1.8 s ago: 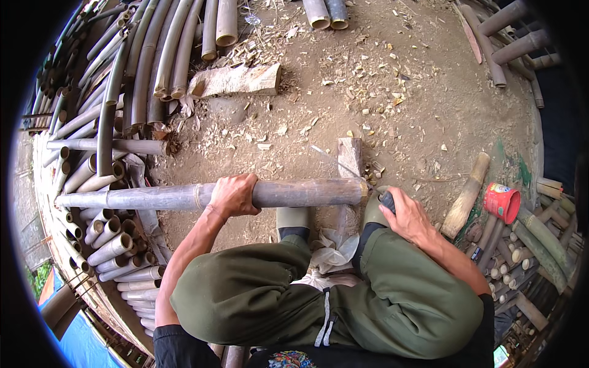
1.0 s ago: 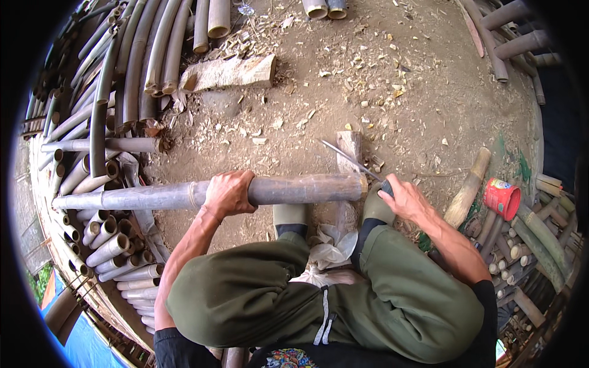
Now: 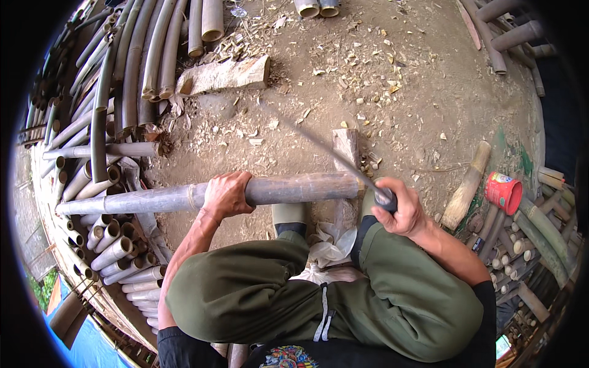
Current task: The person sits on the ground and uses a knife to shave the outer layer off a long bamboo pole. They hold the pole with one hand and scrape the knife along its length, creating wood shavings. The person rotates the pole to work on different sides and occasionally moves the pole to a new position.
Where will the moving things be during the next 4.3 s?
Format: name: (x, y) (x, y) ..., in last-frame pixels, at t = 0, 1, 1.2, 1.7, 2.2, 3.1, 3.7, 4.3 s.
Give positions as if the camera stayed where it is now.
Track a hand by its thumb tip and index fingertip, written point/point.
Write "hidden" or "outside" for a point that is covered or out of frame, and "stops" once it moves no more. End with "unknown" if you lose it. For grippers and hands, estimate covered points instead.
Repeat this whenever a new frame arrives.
machete with dark grip: (342, 162) (353, 165) (357, 167) (359, 166) (350, 162) (346, 177) (339, 152) (358, 166)
right hand: (372, 207)/(379, 186) (374, 199)/(383, 189) (374, 206)/(383, 188) (377, 194)/(390, 187) (370, 197)/(384, 189) (375, 201)/(383, 185) (373, 200)/(380, 180) (379, 193)/(388, 184)

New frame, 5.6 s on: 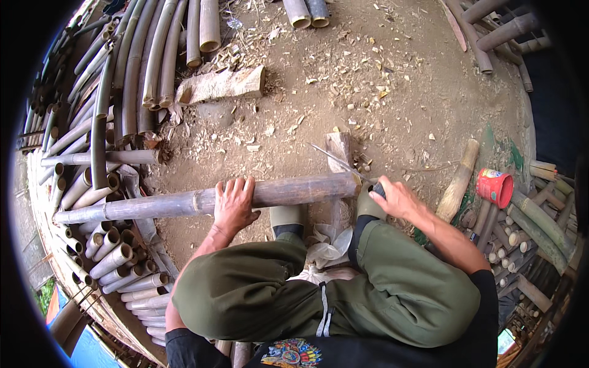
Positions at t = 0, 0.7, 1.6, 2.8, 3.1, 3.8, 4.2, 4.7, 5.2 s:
machete with dark grip: (351, 169) (344, 151) (347, 172) (335, 159) (348, 169) (354, 166) (342, 160) (339, 167) (351, 163)

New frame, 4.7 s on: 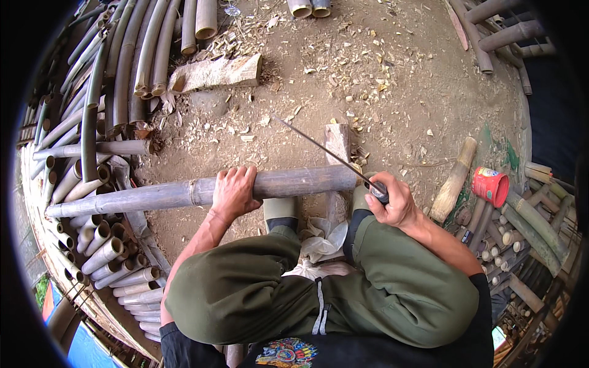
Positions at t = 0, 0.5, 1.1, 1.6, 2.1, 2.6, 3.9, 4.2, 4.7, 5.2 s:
machete with dark grip: (339, 159) (350, 156) (348, 164) (355, 157) (352, 157) (340, 149) (337, 164) (357, 159) (347, 157) (352, 153)
left hand: (257, 197)/(252, 175) (255, 192)/(253, 171) (255, 188)/(253, 170) (256, 185)/(254, 168) (246, 198)/(245, 174) (244, 194)/(243, 177) (246, 184)/(247, 169) (254, 201)/(249, 175) (253, 192)/(250, 175) (251, 188)/(251, 170)
right hand: (364, 192)/(373, 179) (372, 183)/(379, 170) (367, 187)/(375, 175) (377, 177)/(386, 170) (373, 185)/(380, 172) (364, 182)/(371, 171) (367, 186)/(374, 177) (376, 183)/(383, 177) (366, 186)/(375, 176) (368, 189)/(377, 174)

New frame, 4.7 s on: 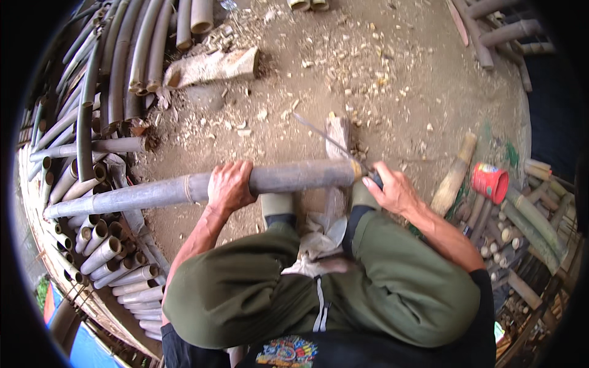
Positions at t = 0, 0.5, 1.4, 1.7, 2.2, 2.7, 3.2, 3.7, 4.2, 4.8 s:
long gray bamboo pole: (197, 188) (197, 187) (184, 190) (257, 158) (320, 138) (253, 141) (195, 221) (273, 209) (284, 192) (287, 195)
machete with dark grip: (347, 153) (352, 148) (354, 180) (428, 150) (434, 128) (422, 121) (440, 121) (431, 150) (419, 156) (416, 149)
left hand: (250, 188)/(248, 171) (248, 185)/(248, 166) (140, 208)/(131, 184) (185, 199)/(174, 166) (334, 155)/(305, 126) (237, 151)/(243, 132) (267, 203)/(263, 181) (263, 233)/(256, 205) (246, 228)/(238, 209) (244, 233)/(237, 211)
right hand: (366, 182)/(375, 171) (368, 185)/(377, 171) (369, 209)/(379, 196) (418, 187)/(427, 186) (425, 154)/(430, 157) (413, 142)/(417, 144) (432, 141)/(435, 141) (418, 169)/(422, 164) (417, 174)/(411, 175) (407, 161)/(404, 166)

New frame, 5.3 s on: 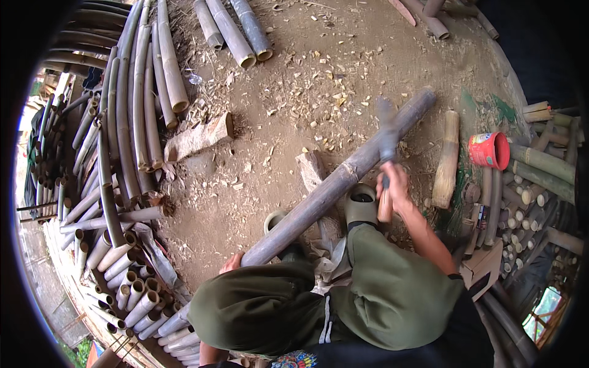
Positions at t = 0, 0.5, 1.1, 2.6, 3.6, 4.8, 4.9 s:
long gray bamboo pole: (283, 233) (284, 233) (302, 214) (303, 214) (301, 215) stops
machete with dark grip: (387, 150) (366, 164) (373, 141) (343, 169) (374, 136) (341, 184) (349, 169)
left hand: (257, 270)/(246, 253) (259, 269)/(249, 251) (271, 253)/(261, 235) (277, 262)/(269, 237) (278, 257)/(267, 232) (269, 255)/(261, 239) (270, 255)/(261, 239)
right hand: (386, 165)/(384, 170) (374, 180)/(373, 186) (377, 166)/(389, 167) (367, 184)/(377, 179) (378, 165)/(385, 163) (366, 188)/(375, 181) (371, 181)/(379, 175)

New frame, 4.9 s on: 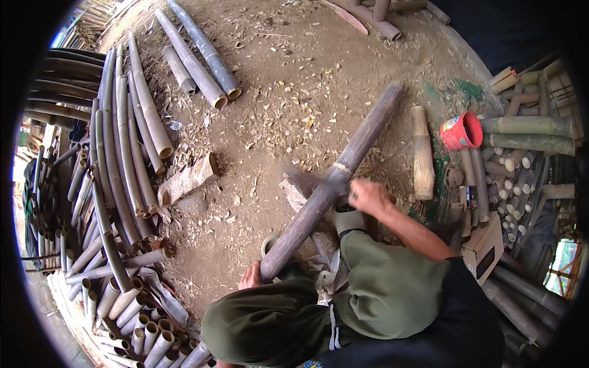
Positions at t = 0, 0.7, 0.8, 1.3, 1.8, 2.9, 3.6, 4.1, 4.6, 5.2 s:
long gray bamboo pole: (292, 238) (292, 238) (293, 237) (291, 236) (291, 240) (286, 236) (284, 235) (301, 226) (306, 221) (305, 220)
machete with dark grip: (328, 184) (339, 157) (327, 191) (322, 190) (334, 166) (320, 190) (340, 148) (391, 136) (370, 165) (342, 174)
left hand: (272, 278)/(260, 265) (274, 282)/(260, 259) (273, 279)/(257, 260) (271, 277)/(259, 265) (275, 284)/(263, 267) (274, 285)/(266, 261) (264, 284)/(270, 262) (259, 282)/(249, 257) (288, 266)/(272, 241) (275, 275)/(266, 253)
right hand: (350, 190)/(357, 183) (351, 184)/(358, 181) (351, 186)/(358, 182) (348, 193)/(354, 187) (347, 190)/(355, 185) (346, 185)/(353, 183) (343, 181)/(349, 177) (396, 161)/(404, 165) (375, 193)/(376, 193) (348, 196)/(351, 200)

